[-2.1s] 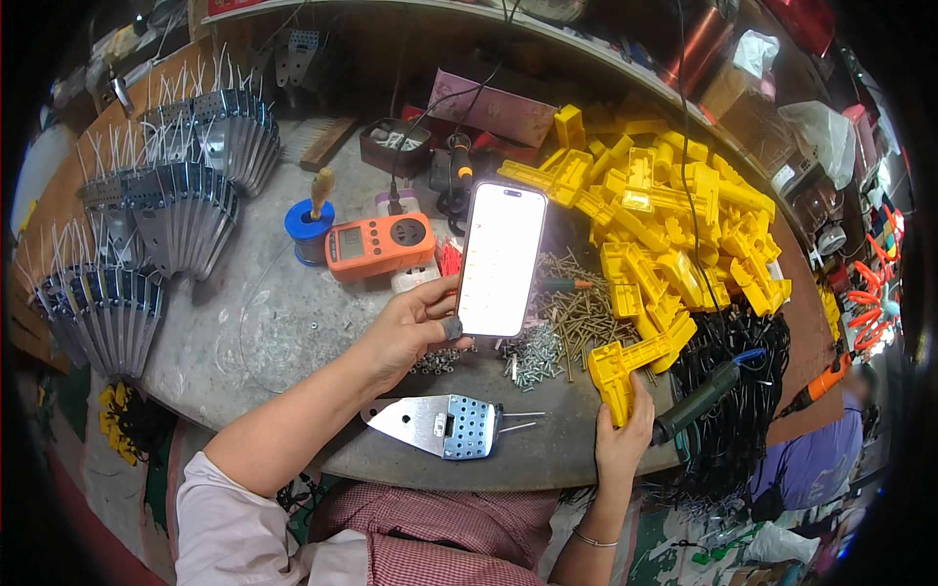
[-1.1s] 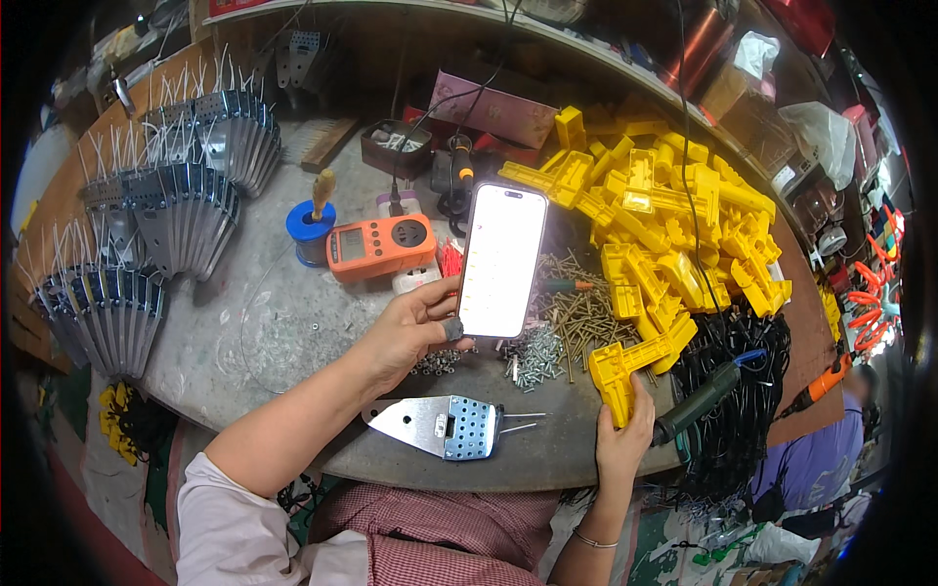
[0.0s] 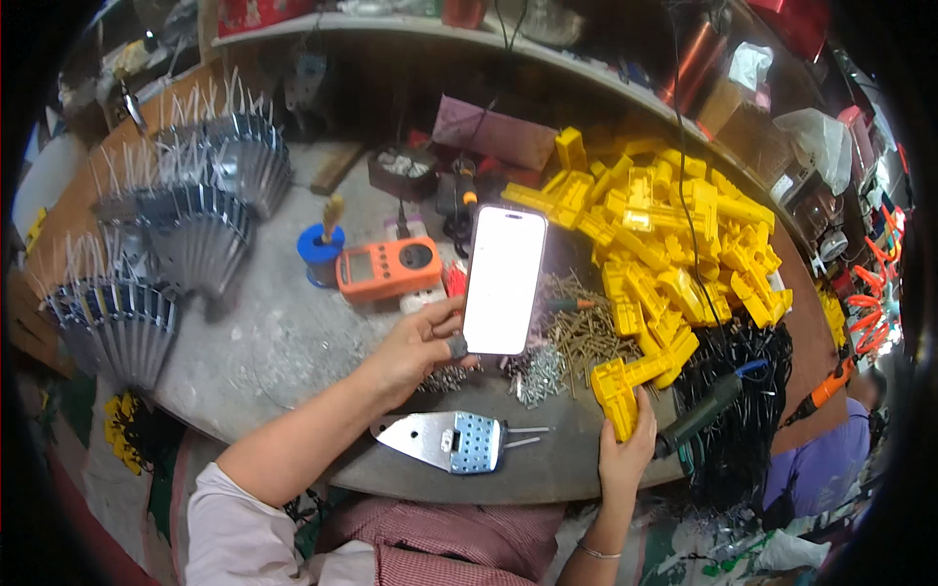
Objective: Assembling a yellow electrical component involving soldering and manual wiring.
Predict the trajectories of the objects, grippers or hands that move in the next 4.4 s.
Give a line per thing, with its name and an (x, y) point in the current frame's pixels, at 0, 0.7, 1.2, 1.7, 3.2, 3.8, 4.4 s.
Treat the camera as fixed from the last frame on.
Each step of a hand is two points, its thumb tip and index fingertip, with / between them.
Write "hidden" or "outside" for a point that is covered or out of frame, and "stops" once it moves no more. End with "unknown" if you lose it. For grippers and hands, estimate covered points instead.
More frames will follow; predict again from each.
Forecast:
smartphone: (504, 280) (360, 32) hidden hidden hidden hidden hidden
yellow plastic handle shell: (624, 381) (619, 385) (621, 390) (573, 375) (411, 379) (468, 378) (485, 406)
long brass screw: hidden hidden hidden hidden hidden (535, 407) (547, 439)
left hand: (456, 352)/(474, 296) (317, 67)/(321, 44) (308, 31)/(313, 31) (469, 387)/(534, 347) (407, 409)/(426, 381) (471, 438)/(487, 392) (469, 457)/(465, 395)
right hand: (613, 423)/(644, 389) (607, 419)/(637, 392) (605, 431)/(635, 400) (554, 447)/(608, 390) (623, 359)/(628, 352) (563, 415)/(573, 411) (543, 452)/(560, 423)

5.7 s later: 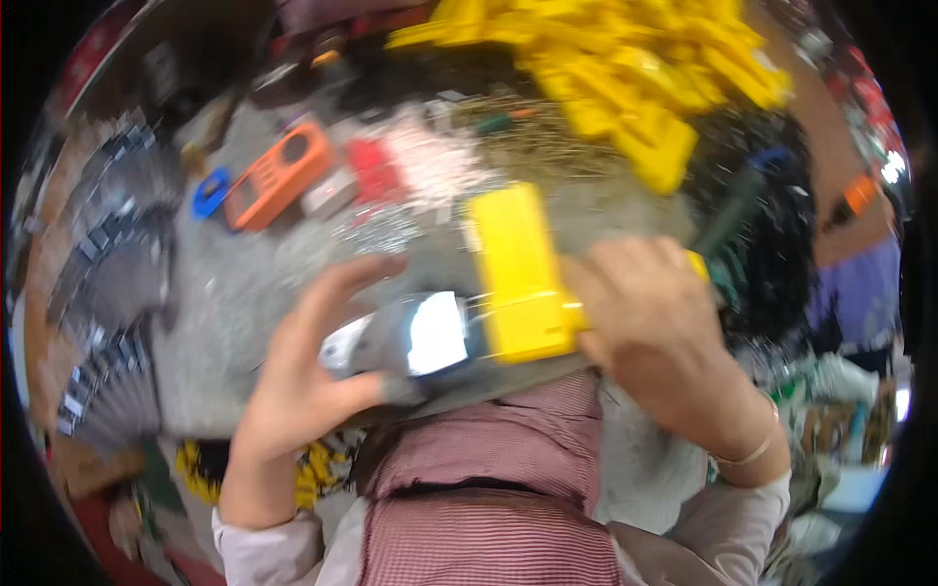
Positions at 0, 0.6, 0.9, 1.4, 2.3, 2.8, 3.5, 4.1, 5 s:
yellow plastic handle shell: (531, 293) (501, 314) (497, 310) (486, 303) (487, 326) (492, 323) (488, 323) (490, 326) (469, 322)
perforated metal heating plate: (407, 337) (416, 367) (415, 363) (391, 355) (365, 358) (375, 357) (372, 353) (373, 360) (386, 362)
dark green electric screwdriver: (728, 217) (728, 217) (728, 217) (728, 217) (721, 219) (668, 250) (657, 259) (646, 256) (641, 270)
left hand: (415, 402)/(387, 267) (458, 396)/(445, 306) (457, 394)/(442, 305) (446, 389)/(505, 289) (458, 390)/(503, 284) (461, 385)/(507, 276) (460, 383)/(506, 280) (463, 400)/(494, 275) (408, 362)/(392, 350)
right hand: (583, 325)/(562, 281) (553, 351)/(522, 296) (540, 355)/(524, 305) (507, 372)/(528, 317) (704, 225)/(737, 214) (727, 211)/(688, 194) (718, 234)/(684, 214) (698, 222)/(664, 205) (704, 236)/(674, 214)

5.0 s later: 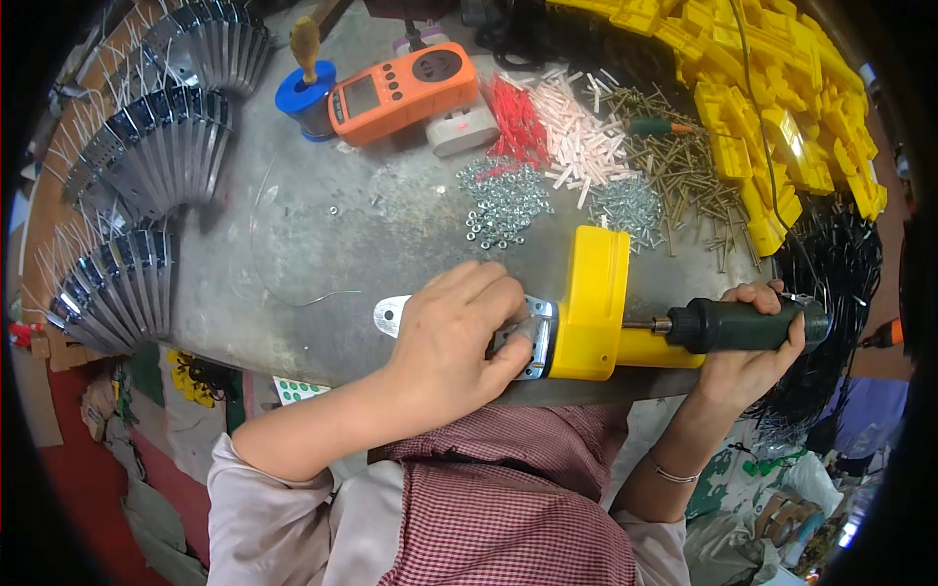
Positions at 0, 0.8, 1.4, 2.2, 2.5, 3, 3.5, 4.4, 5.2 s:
yellow plastic handle shell: (598, 322) (539, 325) (515, 312) (579, 322) (588, 321) (547, 304) (530, 280) (534, 284) (535, 309)
perforated metal heating plate: (476, 328) (487, 324) (490, 331) (494, 341) (466, 338) (474, 318) (495, 314) (501, 315) (474, 315)
dark green electric screwdriver: (740, 325) (738, 328) (764, 327) (736, 381) (738, 376) (734, 377) (749, 372) (745, 370) (740, 377)
left hand: (515, 342)/(507, 325) (476, 325)/(485, 314) (477, 308)/(480, 298) (540, 381)/(540, 305) (534, 381)/(544, 302) (443, 248)/(444, 241) (467, 330)/(468, 321) (489, 341)/(480, 334) (483, 357)/(486, 351)
right hand: (798, 320)/(781, 287) (785, 317)/(757, 289) (775, 304)/(741, 278) (794, 381)/(779, 349) (799, 381)/(786, 347) (792, 383)/(771, 339) (767, 358)/(749, 319) (764, 359)/(743, 330) (778, 381)/(762, 353)

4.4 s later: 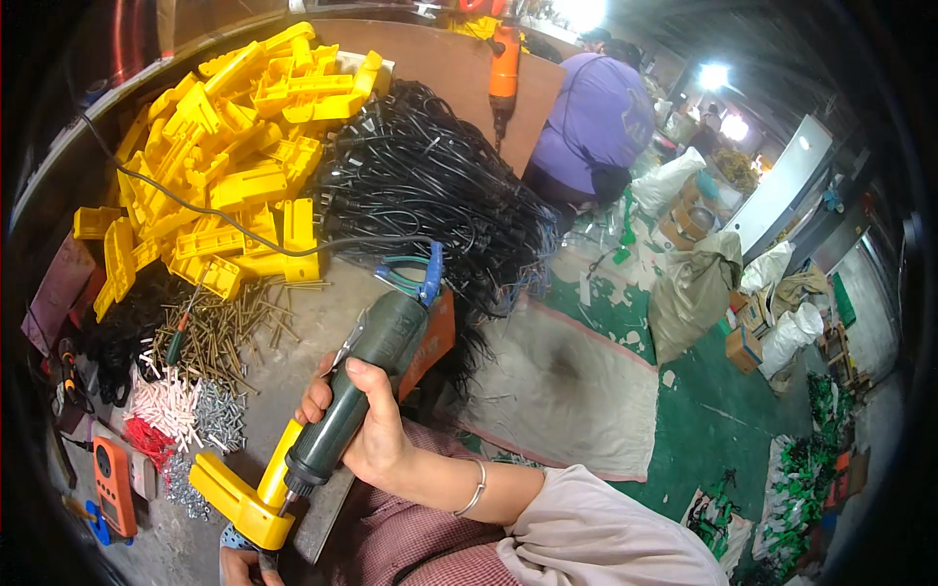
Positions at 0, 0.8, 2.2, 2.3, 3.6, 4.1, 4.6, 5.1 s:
yellow plastic handle shell: (252, 498) (265, 506) (252, 527) (250, 525) (244, 531) stops
perforated metal heating plate: (239, 545) (240, 562) (228, 563) (226, 564) (215, 571) (210, 581) stops
dark green electric screwdriver: (356, 384) (350, 402) (345, 254) stops
black power cord: hidden hidden hidden hidden (417, 126) (273, 401) (348, 399) (285, 397)
left hand: (262, 557)/(257, 558) (275, 564)/(270, 561) (252, 572)/(198, 531) (251, 571)/(197, 531) outside/(202, 562) (325, 576)/(315, 558) (289, 577)/(267, 550) outside/(281, 558)
right hand: (354, 360)/(322, 370) (383, 350)/(342, 364) (448, 147)/(456, 139) (446, 146)/(454, 140) (408, 80)/(402, 85) (185, 319)/(183, 345) (326, 522)/(312, 510) (325, 538)/(316, 533)

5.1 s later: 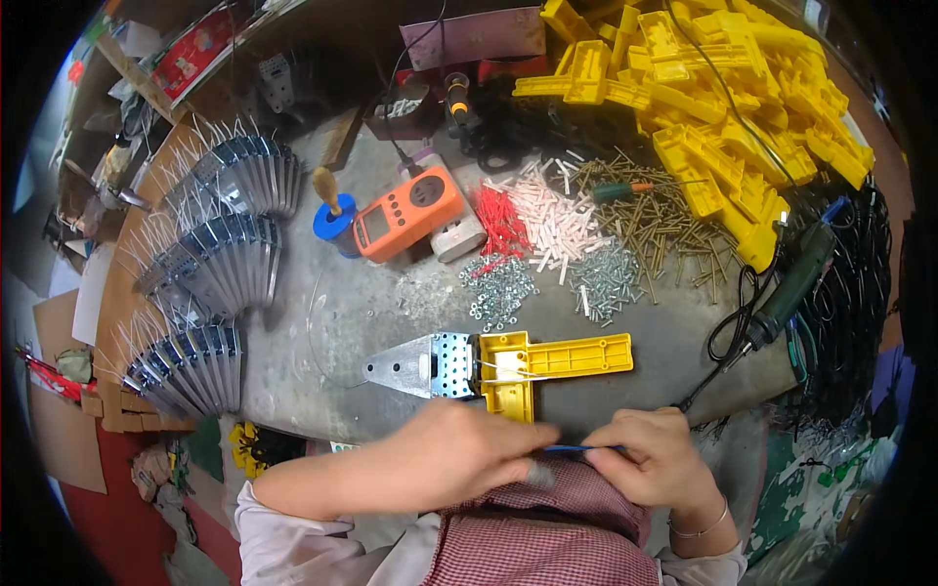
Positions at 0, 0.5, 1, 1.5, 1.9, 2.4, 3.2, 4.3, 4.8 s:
small white insulating sleeve: hidden hidden (542, 333) (531, 345) (556, 356) (555, 374) (568, 380) hidden (670, 377)
left hand: (528, 478)/(544, 436) (544, 249)/(543, 239) (548, 341)/(549, 328) (542, 362)/(547, 343) (554, 375)/(570, 355) (562, 390)/(563, 365) (553, 388)/(567, 375) (576, 449)/(600, 433) (574, 265)/(570, 259)
right hand: (591, 457)/(590, 447) (643, 368)/(633, 375) (607, 386)/(598, 385) (600, 388)/(594, 388) (629, 403)/(620, 405) (613, 406)/(601, 405) (603, 398)/(607, 398) (558, 449)/(579, 359) (630, 386)/(627, 386)

